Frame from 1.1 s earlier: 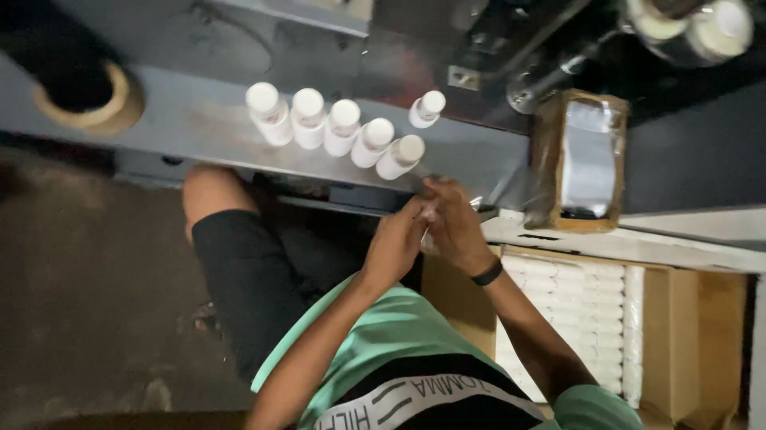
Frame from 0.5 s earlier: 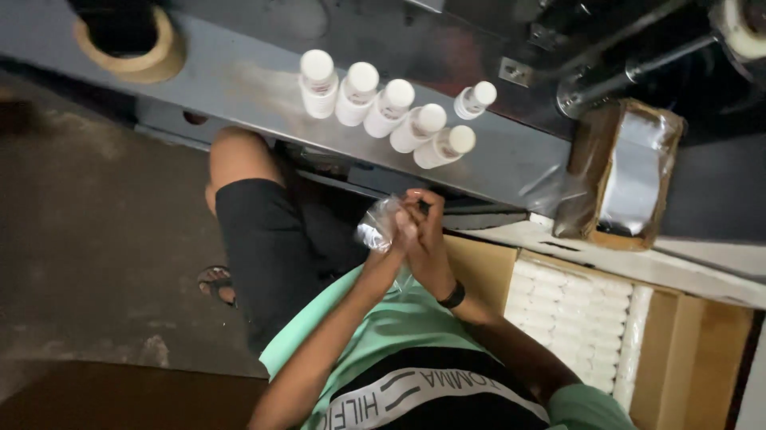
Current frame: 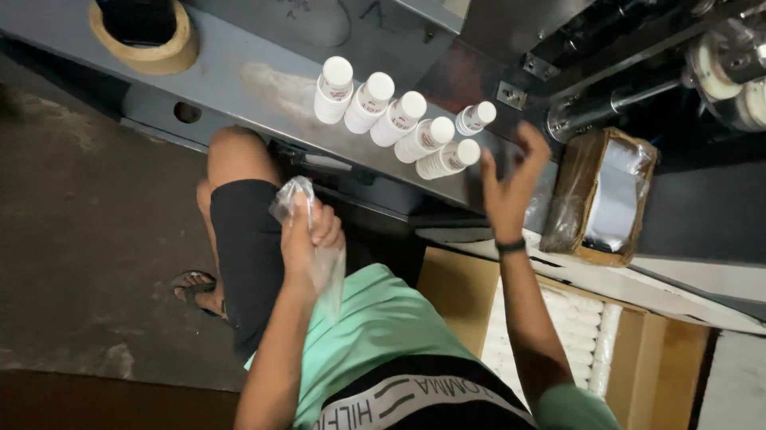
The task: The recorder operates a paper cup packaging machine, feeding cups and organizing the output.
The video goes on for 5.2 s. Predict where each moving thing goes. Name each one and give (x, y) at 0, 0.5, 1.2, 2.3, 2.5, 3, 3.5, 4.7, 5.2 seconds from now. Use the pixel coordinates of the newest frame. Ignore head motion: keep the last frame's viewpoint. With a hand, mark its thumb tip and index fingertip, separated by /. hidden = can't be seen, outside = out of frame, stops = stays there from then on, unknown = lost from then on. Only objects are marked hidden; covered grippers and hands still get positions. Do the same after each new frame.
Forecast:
clear plastic sleeve: (311, 239) (364, 229) (326, 227) (304, 216) (309, 216) (334, 225) (337, 228) (336, 238) (326, 227)
short stack of paper cups: (475, 118) (557, 125) (349, 169) (317, 173) (325, 172) (358, 188) (359, 190) hidden hidden
left hand: (297, 194)/(317, 215) (377, 211)/(382, 231) (322, 190)/(339, 190) (293, 186)/(304, 173) (301, 185)/(307, 172) (340, 205)/(343, 189) (352, 208)/(340, 182) (340, 204)/(342, 194) (325, 203)/(328, 194)
right hand: (485, 151)/(523, 127) (523, 136)/(584, 115) (335, 196)/(348, 123) (363, 107)/(386, 70) (351, 125)/(373, 89) (346, 210)/(354, 166) (407, 114)/(429, 88) (733, 90)/outside outside

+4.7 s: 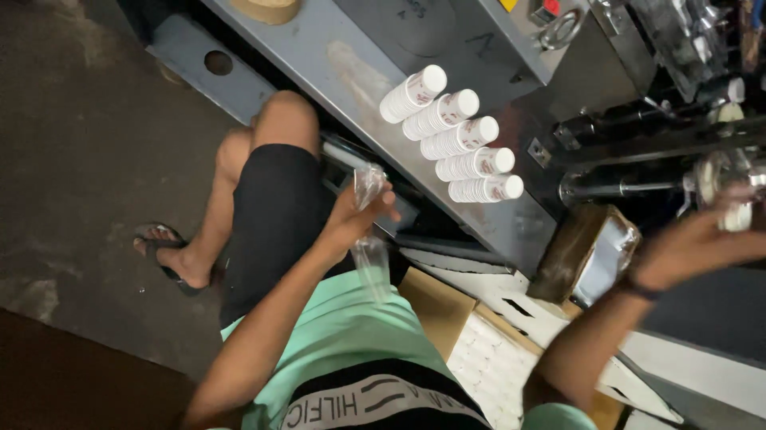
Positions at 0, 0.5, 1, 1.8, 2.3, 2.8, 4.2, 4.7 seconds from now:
clear plastic sleeve: (371, 227) (361, 214) (358, 219) (352, 213) (352, 214) (345, 189) (353, 201) (352, 199)
small bunch of paper cups: hidden hidden hidden (575, 152) (507, 187) hidden hidden hidden
left hand: (389, 196)/(387, 188) (370, 192)/(372, 185) (373, 185)/(371, 185) (365, 182)/(362, 187) (365, 183)/(362, 188) (355, 206)/(361, 206) (367, 181)/(365, 183) (368, 179)/(368, 180)
right hand: (739, 200)/(765, 212) (762, 190)/(763, 191) (674, 155)/(749, 133) (549, 160)/(602, 141) (493, 204)/(520, 184) (467, 120)/(512, 87) (446, 98)/(470, 71) (412, 169)/(442, 137)

